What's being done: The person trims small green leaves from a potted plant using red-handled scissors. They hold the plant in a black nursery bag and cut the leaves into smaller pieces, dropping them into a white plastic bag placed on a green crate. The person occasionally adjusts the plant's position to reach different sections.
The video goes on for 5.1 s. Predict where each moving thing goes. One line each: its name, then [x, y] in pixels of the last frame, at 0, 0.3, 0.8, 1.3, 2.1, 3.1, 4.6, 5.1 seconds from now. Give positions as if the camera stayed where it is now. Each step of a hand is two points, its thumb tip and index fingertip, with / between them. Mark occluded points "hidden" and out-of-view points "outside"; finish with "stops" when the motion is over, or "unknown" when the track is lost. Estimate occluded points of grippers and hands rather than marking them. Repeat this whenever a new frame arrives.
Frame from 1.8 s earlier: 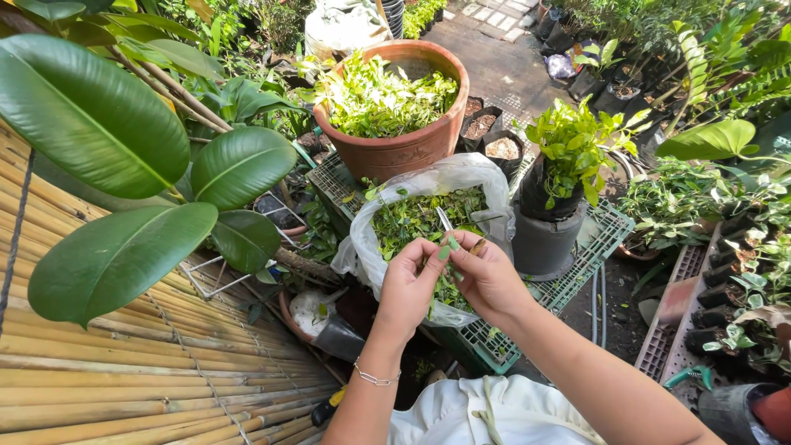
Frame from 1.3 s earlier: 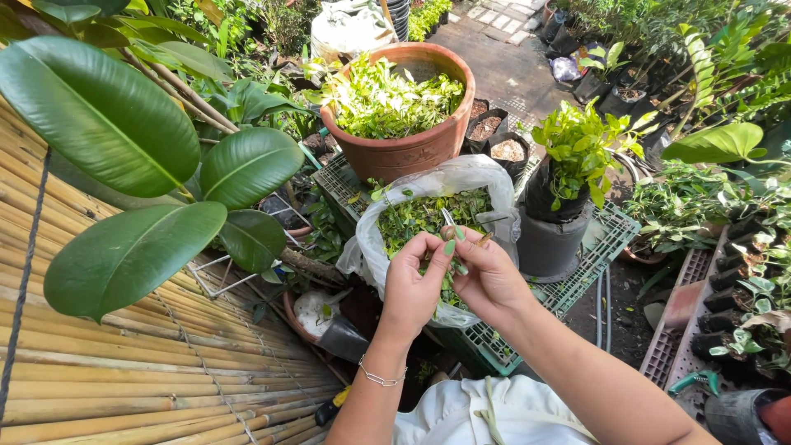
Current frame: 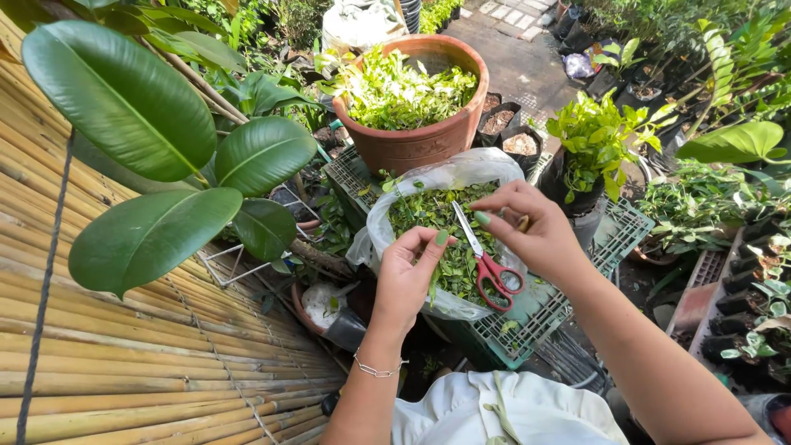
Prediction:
short wooden stick: [523, 224] [513, 230] [501, 233] [500, 241] [489, 244] [478, 212] [464, 249] [461, 243]
left hand: [443, 237]/[450, 241] [445, 239]/[453, 240] [445, 243]/[450, 241] [451, 246]/[457, 249] [464, 265]/[460, 227] [438, 240]/[446, 251] [446, 232]/[447, 245] [444, 235]/[443, 245]
right hand: [487, 225]/[477, 208] [473, 233]/[464, 218] [461, 240]/[458, 231] [458, 249]/[451, 240] [461, 249]/[457, 238] [469, 222]/[462, 211] [464, 239]/[445, 249] [462, 235]/[449, 243]

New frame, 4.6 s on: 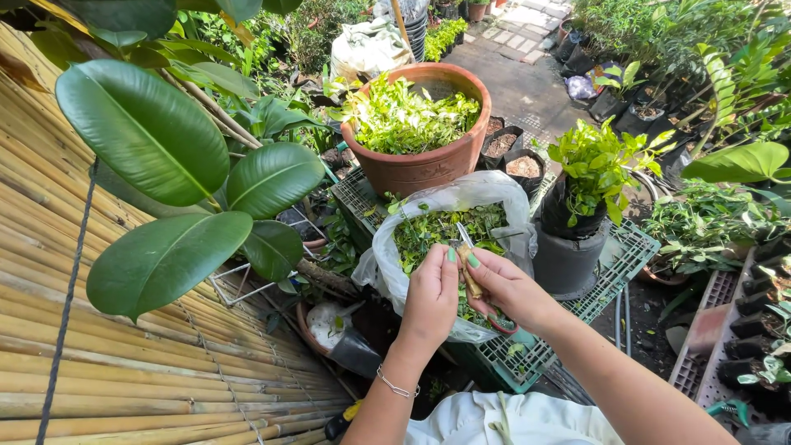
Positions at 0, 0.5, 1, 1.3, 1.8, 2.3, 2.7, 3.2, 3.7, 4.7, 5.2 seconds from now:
short wooden stick: [470, 272] [467, 265] [444, 263] [448, 250] [476, 271] [471, 274] [470, 267] [463, 257] [486, 260] [478, 287] [487, 268]
left hand: [452, 255]/[453, 267] [450, 258]/[449, 267] [427, 254]/[431, 259] [429, 256]/[430, 264] [441, 260]/[447, 272] [448, 260]/[455, 272] [449, 257]/[456, 267] [445, 256]/[452, 268] [448, 260]/[454, 272] [454, 259]/[460, 264] [454, 257]/[463, 257]
right hand: [470, 262]/[451, 271] [468, 257]/[455, 265] [445, 250]/[441, 266] [449, 238]/[446, 252] [482, 262]/[472, 276] [474, 268]/[465, 284] [472, 258]/[463, 274] [467, 249]/[459, 265] [488, 246]/[480, 265] [478, 266]/[469, 281] [489, 266]/[480, 276]

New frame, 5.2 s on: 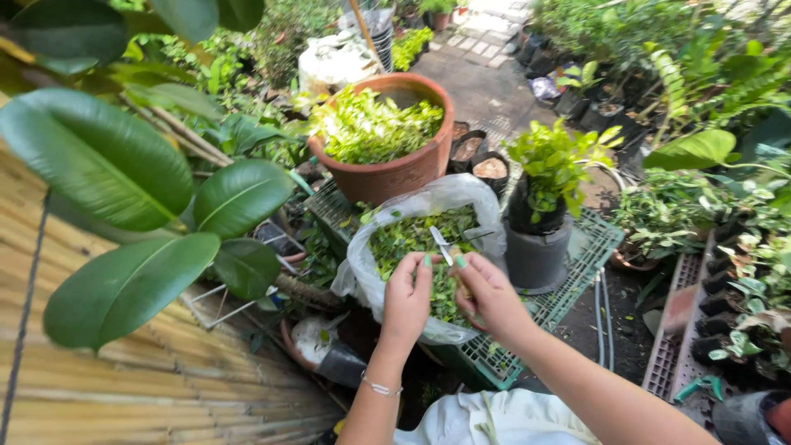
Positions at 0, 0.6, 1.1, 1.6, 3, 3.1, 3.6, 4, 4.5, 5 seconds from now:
short wooden stick: [459, 269] [451, 277] [455, 273] [451, 278] [451, 281] [451, 281] [461, 269] [459, 275] [455, 284] [491, 305]
left hand: [426, 262]/[435, 261] [429, 262]/[434, 260] [431, 266]/[435, 263] [430, 265]/[434, 260] [428, 266]/[430, 258] [427, 267]/[429, 258] [428, 267]/[430, 259] [422, 266]/[424, 262] [429, 281]/[429, 279] [447, 299]/[448, 297]
right hand: [460, 268]/[452, 278] [450, 269]/[445, 281] [452, 264]/[445, 273] [450, 268]/[444, 281] [452, 267]/[448, 280] [451, 268]/[447, 280] [462, 254]/[455, 267] [458, 256]/[456, 251] [453, 289]/[438, 275] [469, 300]/[457, 287]

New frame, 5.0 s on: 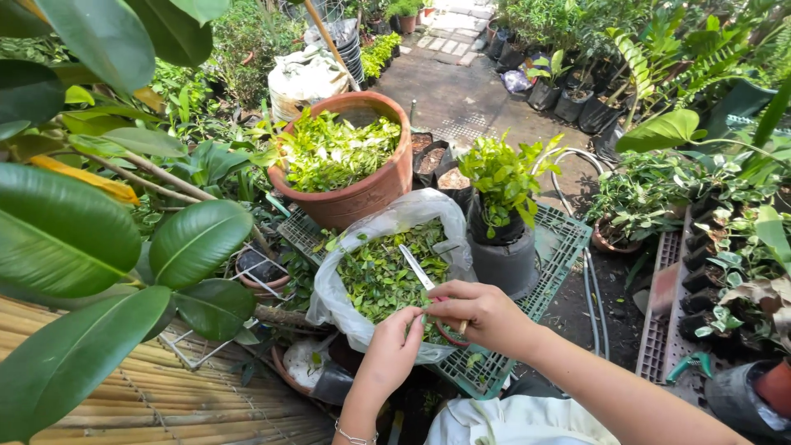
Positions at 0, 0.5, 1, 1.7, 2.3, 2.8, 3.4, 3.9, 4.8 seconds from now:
bunch of small green cuttings: hidden [426, 321] [423, 324] [417, 270] [419, 277] [484, 270] [604, 227] [604, 244] [541, 231]
left hand: [421, 320]/[423, 316] [429, 320]/[431, 316] [416, 320]/[412, 312] [419, 312]/[415, 304] [417, 316]/[415, 319] [439, 297]/[430, 297] [472, 252]/[452, 218] [504, 215]/[496, 161] [510, 208]/[495, 167]
right hand: [441, 321]/[427, 310] [450, 322]/[433, 308] [435, 324]/[429, 315] [421, 294]/[424, 295] [424, 307]/[420, 302] [462, 290]/[454, 282] [570, 233]/[563, 219] [580, 255]/[567, 243] [555, 245]/[519, 219]

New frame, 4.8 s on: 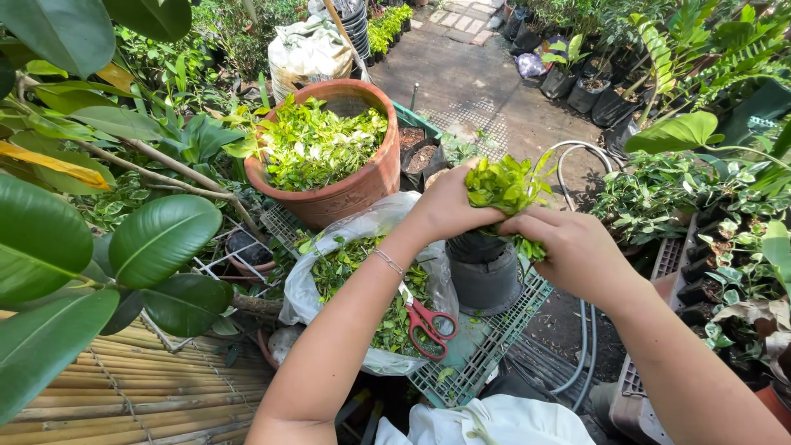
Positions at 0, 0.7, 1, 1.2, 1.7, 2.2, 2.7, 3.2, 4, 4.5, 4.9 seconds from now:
bunch of small green cuttings: [529, 246] [527, 247] [528, 250] [525, 250] [511, 250] [510, 246] [509, 247] [501, 247] [507, 240] hidden hidden
left hand: [500, 216]/[489, 169] [459, 232]/[453, 223] [464, 230]/[456, 220] [468, 233]/[461, 225] [474, 234]/[474, 228] [473, 235]/[473, 228] [475, 256]/[472, 238] [477, 251]/[477, 245] [484, 255]/[478, 242] [484, 259]/[486, 248] [485, 257]/[484, 248]
right hand: [543, 261]/[507, 232] [542, 262]/[506, 233] [543, 266]/[507, 237] [545, 263]/[505, 236] [527, 251]/[496, 231] [528, 251]/[503, 232] [531, 254]/[497, 230] [518, 254]/[496, 237] [526, 250]/[496, 230] [511, 256]/[500, 246] [521, 247]/[501, 235]

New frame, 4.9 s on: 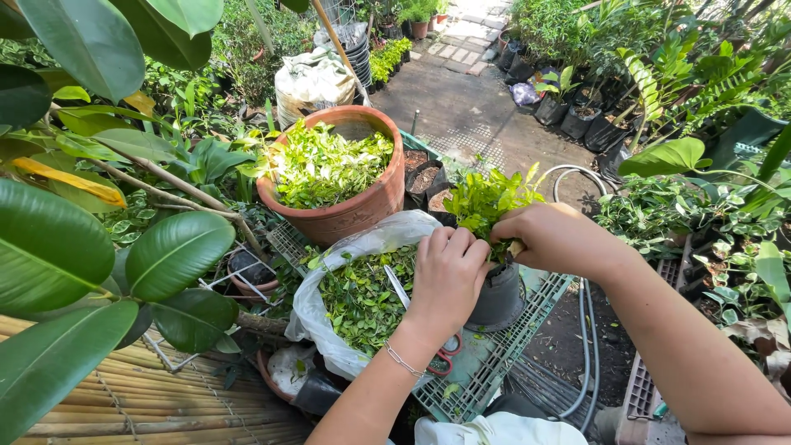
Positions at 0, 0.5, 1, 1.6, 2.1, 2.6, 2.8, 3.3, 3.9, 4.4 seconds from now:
red-handled scissors: [436, 352] [436, 352] [436, 352] [436, 352] [436, 352] [436, 352] [436, 352] [436, 352] [380, 356] [389, 308]
leafy plant in black nursery bag: [489, 219] [490, 218] [487, 215] [487, 220] [488, 218] [435, 212] [380, 232] [347, 276] [358, 290] [357, 294]
short wooden stick: [515, 247] [504, 258] [518, 244] [552, 220] [538, 213] [523, 217] [518, 225] [505, 242] [492, 261] hidden
left hand: [486, 265]/[484, 257] [489, 265]/[487, 258] [488, 262]/[483, 254] [467, 242]/[452, 249] [467, 239]/[459, 244] [400, 231]/[401, 239] [344, 249]/[347, 254] [315, 297]/[316, 303] [321, 306]/[325, 311] [316, 317]/[318, 323]
right hand: [520, 257]/[501, 245] [508, 263]/[503, 254] [510, 256]/[492, 232] [529, 229]/[536, 240] [517, 226]/[525, 234] [495, 228]/[499, 224] [492, 246]/[490, 232] [458, 310]/[454, 294] [440, 357]/[426, 327] [476, 301]/[444, 257]

